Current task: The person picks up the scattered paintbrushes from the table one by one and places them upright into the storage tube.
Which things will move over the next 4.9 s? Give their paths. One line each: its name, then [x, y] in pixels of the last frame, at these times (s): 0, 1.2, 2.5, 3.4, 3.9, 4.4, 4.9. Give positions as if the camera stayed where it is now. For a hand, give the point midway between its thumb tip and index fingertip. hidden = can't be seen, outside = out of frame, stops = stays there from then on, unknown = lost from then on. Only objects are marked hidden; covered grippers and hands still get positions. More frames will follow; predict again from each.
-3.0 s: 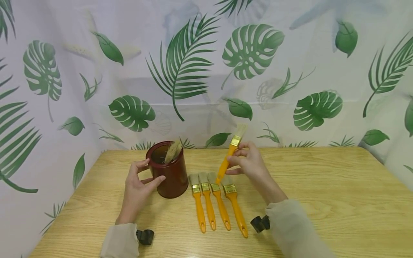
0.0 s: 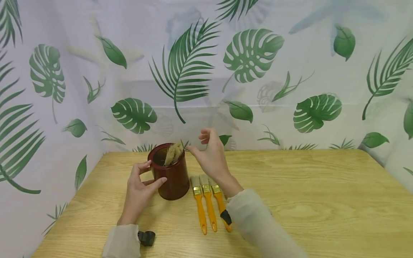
wide orange-handled paintbrush: [233, 201] [233, 201] [233, 201] [239, 206] [239, 206] [233, 197] [231, 186]
right hand: [202, 138] [234, 160] [242, 180] [244, 202] [243, 201] [238, 192] [238, 181]

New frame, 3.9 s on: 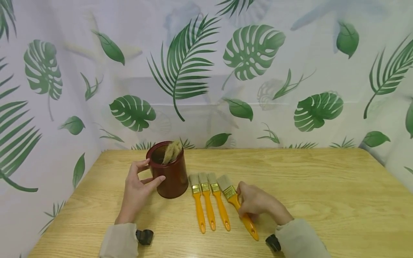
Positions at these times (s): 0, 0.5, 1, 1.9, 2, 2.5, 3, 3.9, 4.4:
wide orange-handled paintbrush: [237, 206] [233, 198] [232, 187] [229, 174] [228, 173] [223, 158] [219, 144] [206, 135] [180, 137]
right hand: [243, 200] [237, 191] [237, 180] [235, 171] [234, 169] [229, 155] [223, 145] [207, 135] [188, 139]

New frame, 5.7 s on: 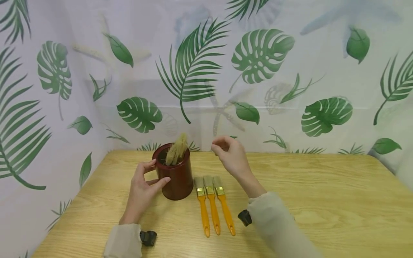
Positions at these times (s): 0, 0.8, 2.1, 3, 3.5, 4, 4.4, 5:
narrow orange-handled paintbrush: [224, 206] [224, 206] [225, 206] [225, 192] [226, 178] [222, 171] [220, 163] [218, 148]
right hand: [218, 144] [233, 166] [229, 196] [230, 184] [232, 173] [228, 166] [226, 158] [222, 145]

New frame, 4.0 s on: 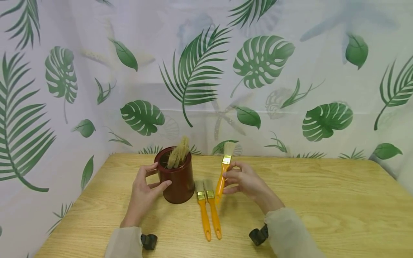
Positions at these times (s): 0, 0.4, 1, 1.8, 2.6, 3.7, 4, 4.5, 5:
narrow orange-handled paintbrush: [223, 173] [221, 165] [219, 151] [203, 143] [192, 145] [188, 146] stops
right hand: [229, 169] [226, 161] [223, 148] [206, 141] [198, 149] [214, 153] [218, 158] [222, 169] [222, 179]

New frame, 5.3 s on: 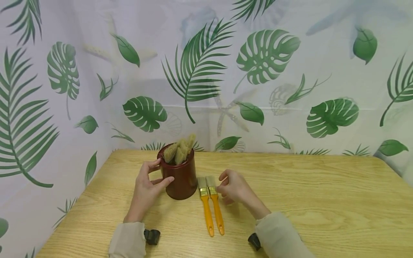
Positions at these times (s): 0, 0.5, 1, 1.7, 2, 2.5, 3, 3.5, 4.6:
narrow orange-handled paintbrush: [216, 206] [216, 206] [218, 206] [220, 205] [221, 198] [222, 192] [221, 185] [219, 178] [219, 158]
right hand: [223, 181] [220, 189] [222, 195] [223, 192] [225, 184] [227, 180] [227, 174] [224, 171] [224, 154]

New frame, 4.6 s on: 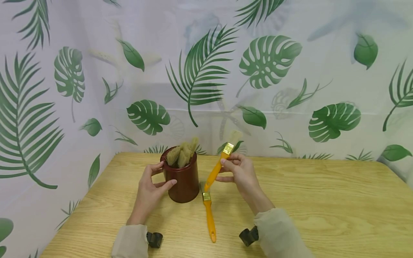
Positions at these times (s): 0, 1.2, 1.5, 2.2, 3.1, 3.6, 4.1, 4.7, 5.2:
narrow orange-handled paintbrush: [221, 161] [221, 147] [221, 142] [207, 140] [189, 149] stops
right hand: [227, 158] [227, 145] [226, 140] [212, 138] [204, 141] [218, 146] [221, 164] [216, 185] [215, 195]

